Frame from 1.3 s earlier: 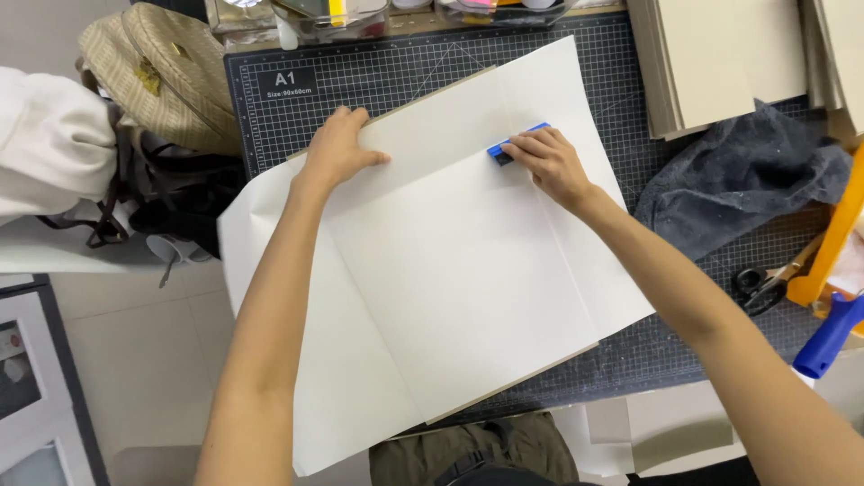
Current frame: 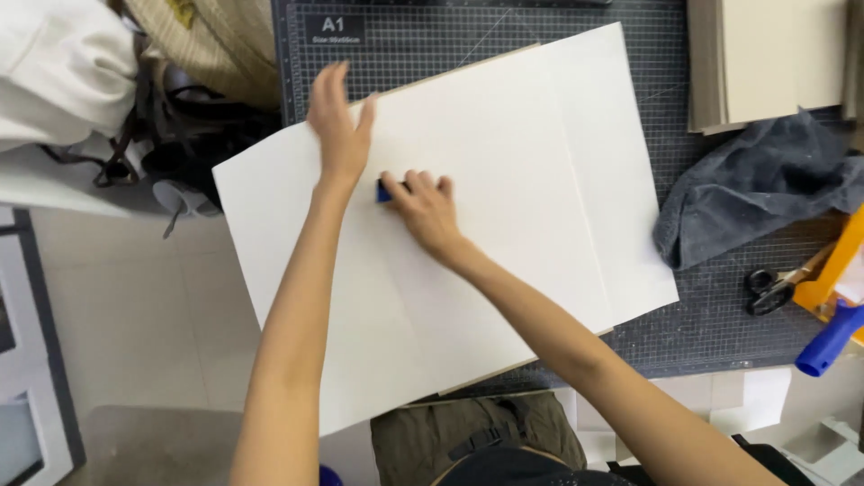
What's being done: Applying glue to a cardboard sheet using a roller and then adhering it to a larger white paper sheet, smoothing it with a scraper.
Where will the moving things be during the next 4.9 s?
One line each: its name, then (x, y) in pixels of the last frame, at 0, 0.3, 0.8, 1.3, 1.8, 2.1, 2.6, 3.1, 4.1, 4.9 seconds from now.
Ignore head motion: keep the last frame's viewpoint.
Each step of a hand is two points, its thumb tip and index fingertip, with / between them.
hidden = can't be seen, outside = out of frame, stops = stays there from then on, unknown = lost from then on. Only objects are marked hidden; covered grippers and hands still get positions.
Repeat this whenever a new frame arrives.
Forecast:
blue plastic scraper: (394, 190) (532, 123) (524, 118) (451, 153) (388, 210) (343, 118) (350, 112) (528, 340) (598, 264) (510, 302)
white paper sheet with cardboard backing: (452, 223) (452, 223) (452, 223) (452, 223) (452, 223) (452, 223) (452, 223) (452, 223) (452, 240) (444, 232)
left hand: (376, 105)/(351, 71) (352, 176)/(340, 146) (355, 178)/(344, 147) (355, 176)/(343, 146) (326, 177)/(311, 142) (308, 186)/(294, 153) (316, 188)/(292, 154) (383, 291)/(365, 275) (541, 365)/(516, 359) (527, 357)/(508, 349)
right hand: (401, 194)/(397, 168) (529, 134)/(532, 114) (516, 126)/(514, 104) (451, 153)/(439, 143) (387, 203)/(367, 189) (348, 135)/(325, 110) (353, 125)/(332, 98) (532, 340)/(518, 331) (598, 270)/(587, 251) (512, 305)/(497, 293)

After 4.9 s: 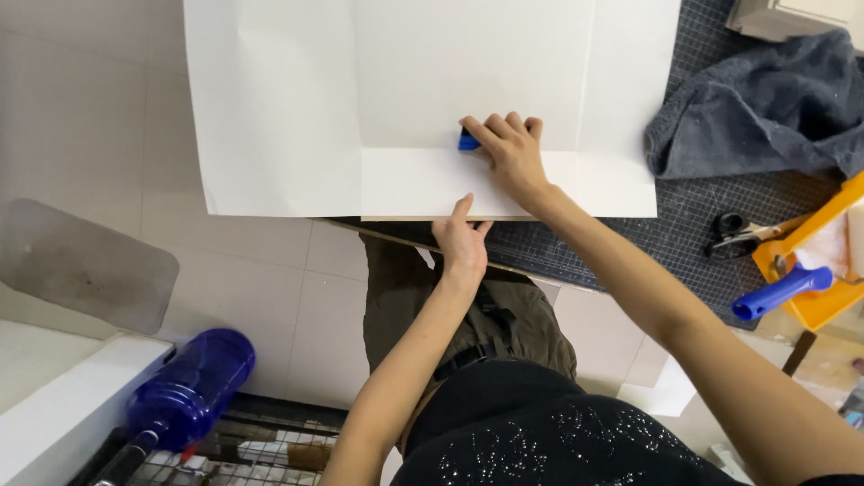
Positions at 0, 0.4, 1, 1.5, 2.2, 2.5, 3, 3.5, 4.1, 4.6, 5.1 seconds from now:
blue plastic scraper: (475, 138) (388, 137) (509, 127) (374, 149) (394, 163) (506, 159) (600, 162) (658, 197) (671, 241) stops
white paper sheet with cardboard backing: (432, 61) (436, 64) (421, 52) (421, 52) (421, 52) (421, 52) (421, 52) (421, 52) (450, 81) outside (396, 9)
left hand: (472, 191)/(455, 193) (420, 195)/(442, 203) (323, 88)/(325, 54) (299, 73)/(306, 42) (313, 77)/(318, 50) (317, 78)/(321, 52) (317, 77)/(322, 52) (374, 13)/outside outside outside (366, 174)/(375, 127)
right hand: (475, 144)/(465, 121) (391, 139)/(372, 121) (495, 151)/(504, 130) (375, 131)/(338, 123) (399, 165)/(400, 141) (500, 172)/(516, 166) (586, 164)/(604, 152) (654, 199)/(684, 192) (648, 231)/(667, 221) (625, 170)/(626, 139) (590, 196)/(590, 183)

